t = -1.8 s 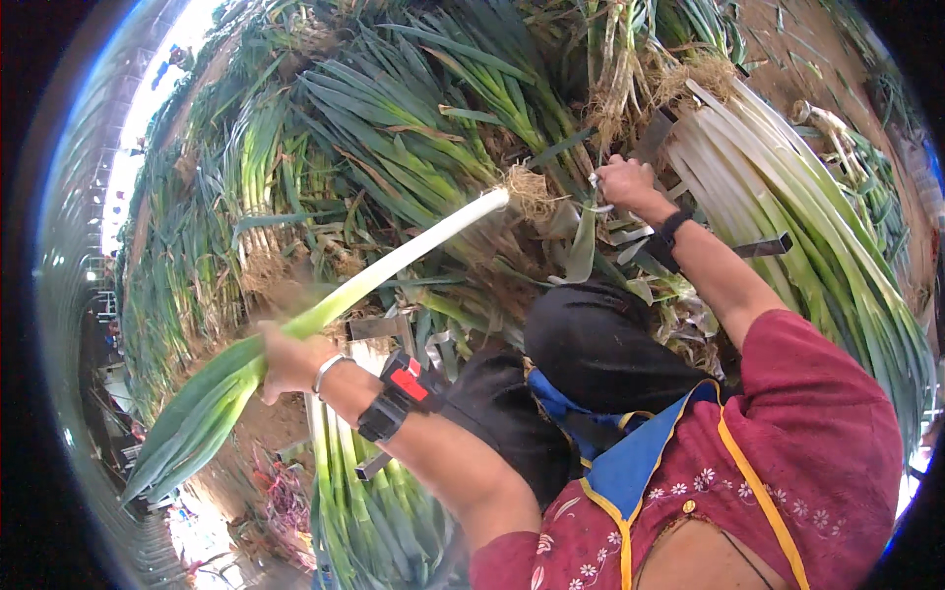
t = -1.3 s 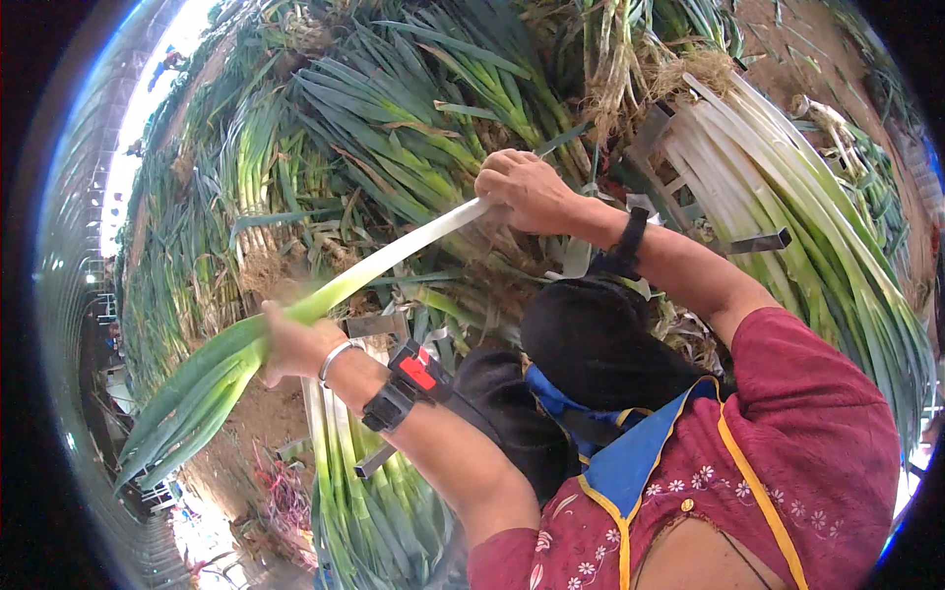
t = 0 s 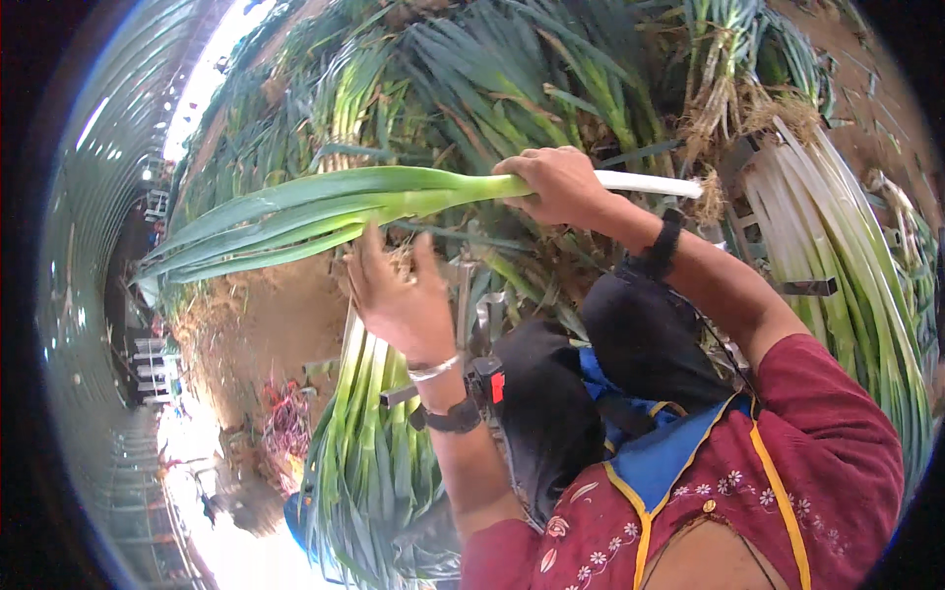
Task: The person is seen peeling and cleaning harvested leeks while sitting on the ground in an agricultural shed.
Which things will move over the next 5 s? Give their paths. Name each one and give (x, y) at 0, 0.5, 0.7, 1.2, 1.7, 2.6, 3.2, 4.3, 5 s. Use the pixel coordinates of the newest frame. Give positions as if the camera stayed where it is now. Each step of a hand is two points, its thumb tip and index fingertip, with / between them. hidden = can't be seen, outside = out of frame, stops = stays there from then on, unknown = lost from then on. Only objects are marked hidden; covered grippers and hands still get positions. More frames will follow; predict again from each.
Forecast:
long leek with white stalk: (472, 187) (433, 263) (462, 276) (314, 394) (344, 394) (353, 373) (358, 359) (358, 359) hidden
leek with a yellowed leaf: hidden hidden hidden hidden hidden (536, 183) (535, 145) (584, 164) hidden
left hand: (421, 248)/(374, 214) (390, 277)/(392, 239) (415, 285)/(416, 255) (287, 433)/(278, 406) (325, 451)/(314, 423) (348, 472)/(321, 424) (336, 440)/(314, 393) (546, 138)/(529, 121) (451, 184)/(427, 168)
right hand: (507, 205)/(497, 181) (473, 257)/(456, 232) (473, 273)/(451, 249) (644, 183)/(642, 160) (661, 232)/(658, 215) (568, 241)/(576, 216) (559, 183)/(558, 190) (619, 226)/(606, 181) (656, 107)/(664, 92)

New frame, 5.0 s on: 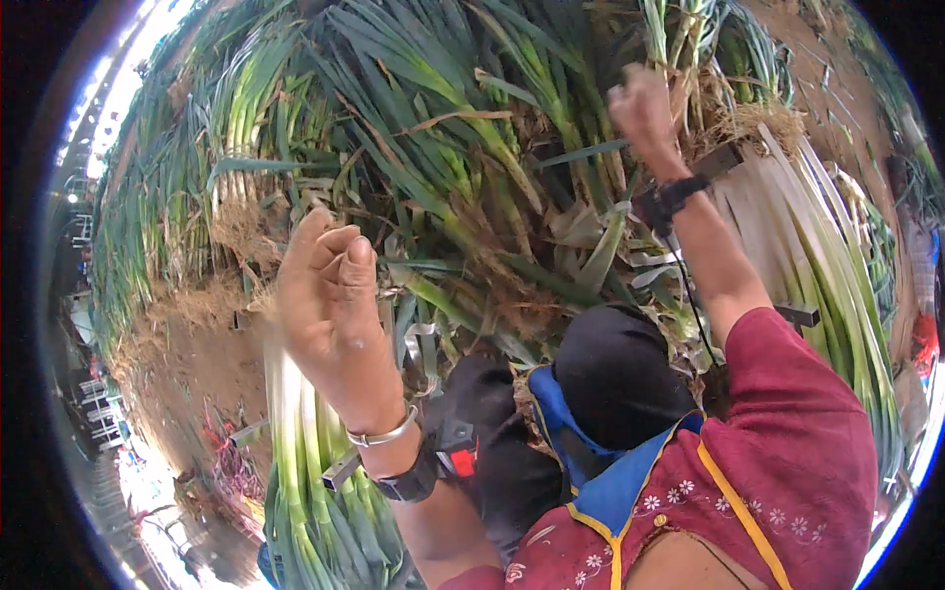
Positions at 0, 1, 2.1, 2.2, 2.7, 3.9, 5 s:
slender unpeeled leek: hidden (438, 226) (423, 209) (428, 206) (510, 159) (618, 106) hidden
thick leek with broad leaves: (495, 143) (486, 164) (495, 135) (495, 135) (495, 135) (495, 135) (499, 144)
leek with dry brown sheath: hidden hidden hidden hidden hidden (422, 197) (424, 226)
left hand: (362, 241)/(325, 215) (367, 246)/(344, 226) (334, 255)/(314, 238) (337, 252)/(317, 234) (365, 237)/(346, 218) (445, 231)/(447, 226) (454, 234)/(445, 234)
right hand: (622, 96)/(634, 80) (502, 210)/(498, 202) (471, 245)/(467, 241) (470, 236)/(469, 234) (529, 194)/(526, 181) (649, 150)/(649, 147) (514, 180)/(529, 156)

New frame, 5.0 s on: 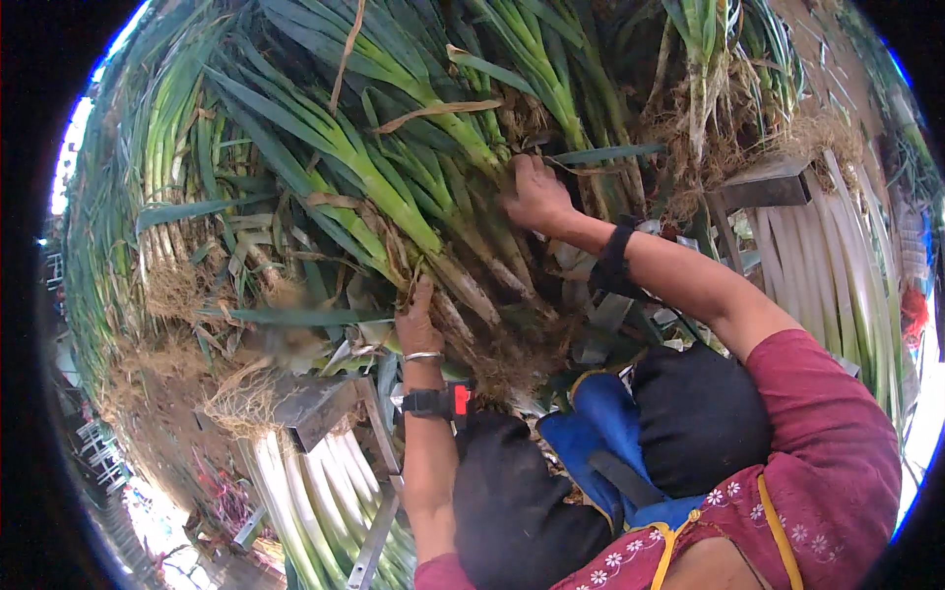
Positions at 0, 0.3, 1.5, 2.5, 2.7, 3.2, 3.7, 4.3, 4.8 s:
thick leek with broad leaves: (475, 147) (468, 150) (359, 235) (499, 189) (497, 225) (349, 311) (346, 377) (334, 351) (343, 358)
left hand: (430, 278)/(418, 272) (422, 280)/(399, 278) (359, 223)/(387, 198) (433, 192)/(446, 177) (417, 182)/(422, 154) (402, 237)/(363, 212) (346, 303)/(315, 280) (262, 333)/(238, 319) (269, 391)/(234, 380)
right hand: (501, 197)/(518, 162) (495, 206)/(495, 188) (491, 357)/(463, 322) (561, 258)/(548, 200) (595, 309)/(572, 226) (629, 452)/(663, 449) (539, 485)/(540, 480) (544, 390)/(546, 381) (604, 308)/(582, 292)

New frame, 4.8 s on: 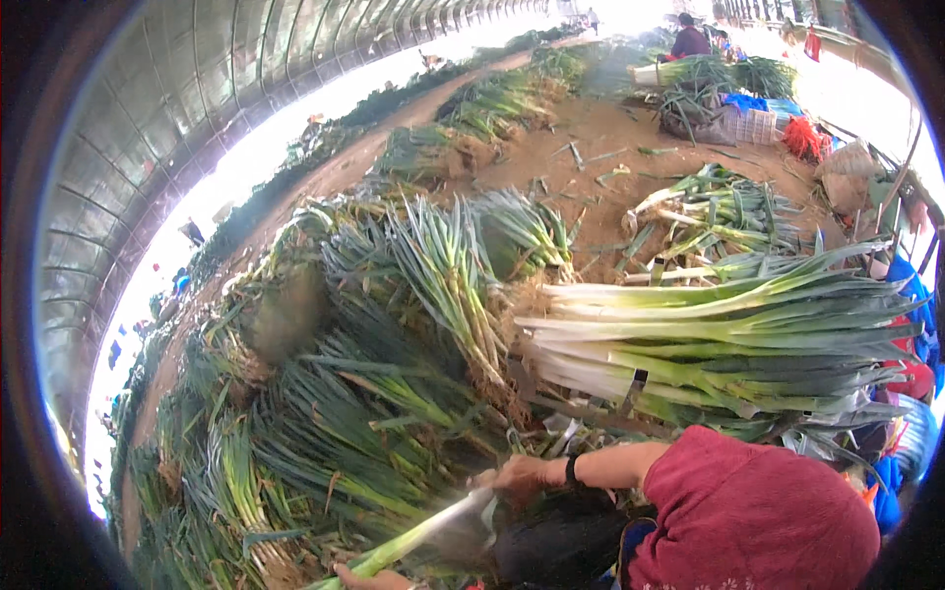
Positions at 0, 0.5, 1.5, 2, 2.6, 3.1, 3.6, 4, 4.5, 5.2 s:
thick leek with broad leaves: (384, 555) (373, 576) (379, 556) (370, 588) outside outside outside outside outside outside
peeled green leek leaf: hidden outside (308, 515) (376, 479) (497, 389) (468, 414) (478, 411) stops
left hand: (350, 564)/(334, 571) (336, 586)/(322, 586) (341, 557)/(332, 547) outside/(313, 578) outside unknown
right hand: (510, 486)/(481, 486) (568, 466)/(558, 463) (380, 534)/(376, 531) (418, 471)/(418, 476) (510, 383)/(512, 394) (492, 434)/(489, 415) (493, 477)/(491, 469) (462, 512)/(418, 482) (524, 436)/(516, 429) (483, 493)/(444, 474)

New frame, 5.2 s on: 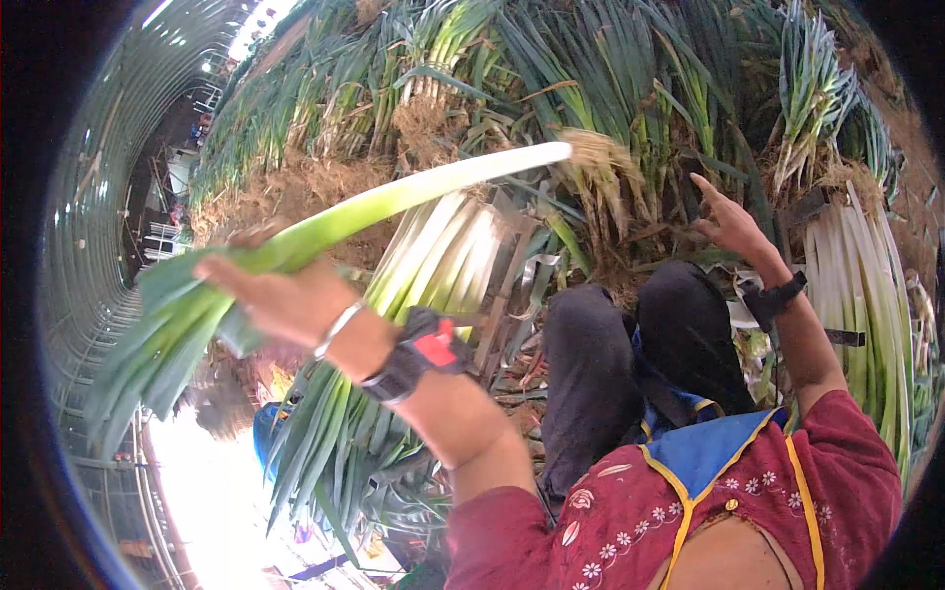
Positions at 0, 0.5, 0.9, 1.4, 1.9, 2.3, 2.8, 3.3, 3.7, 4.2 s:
thick leek with broad leaves: (317, 233) (357, 300) (352, 287) (383, 247) stops
left hand: (199, 264)/(224, 241) (313, 312)/(313, 320) (326, 308)/(346, 304) (511, 137)/(527, 120) (585, 142)/(593, 137) (577, 143)/(582, 138) (569, 148)/(574, 144) (576, 147)/(581, 143) (573, 147)/(578, 143) (582, 147)/(588, 143)
right hand: (700, 226)/(696, 177) (719, 257)/(711, 222) (714, 268)/(709, 241) (672, 220)/(668, 223) (637, 205)/(629, 209) (624, 193)/(622, 200) (644, 199)/(652, 200) (642, 191)/(643, 193) (687, 199)/(693, 180) (622, 219)/(631, 219)

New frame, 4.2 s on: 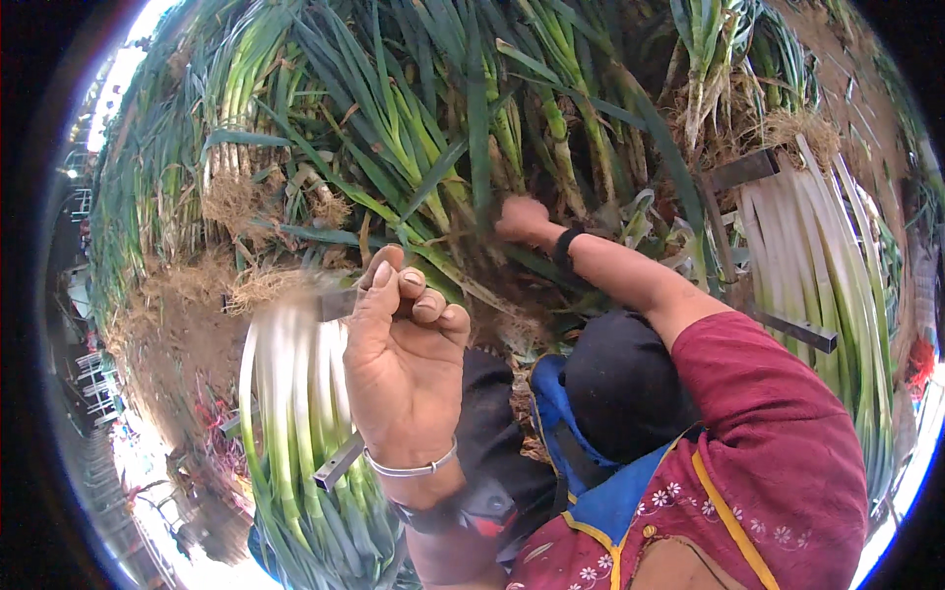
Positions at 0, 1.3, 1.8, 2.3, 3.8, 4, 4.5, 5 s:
leek with a withered outer leaf: (509, 147) (514, 120) (465, 108) (533, 81) (523, 201) (479, 207) (447, 230) (285, 283)
thin leek with tangled roots: hidden (497, 130) (466, 172) (438, 137) hidden hidden hidden hidden
withered yellow leek leaf: hidden hidden hidden hidden (427, 93) (399, 83) (438, 66) (664, 251)
left hand: (378, 276)/(388, 252) (424, 230)/(429, 211) (480, 239)/(485, 234) (435, 207)/(457, 217) (482, 151)/(445, 122) (434, 155)/(395, 120) (399, 177)/(359, 131) (226, 262)/(205, 236)
right hand: (500, 226)/(512, 219) (530, 154)/(523, 164) (494, 183)/(478, 162) (594, 148)/(580, 154) (566, 253)/(537, 185) (527, 237)/(503, 193) (543, 262)/(516, 222) (691, 294)/(680, 282)

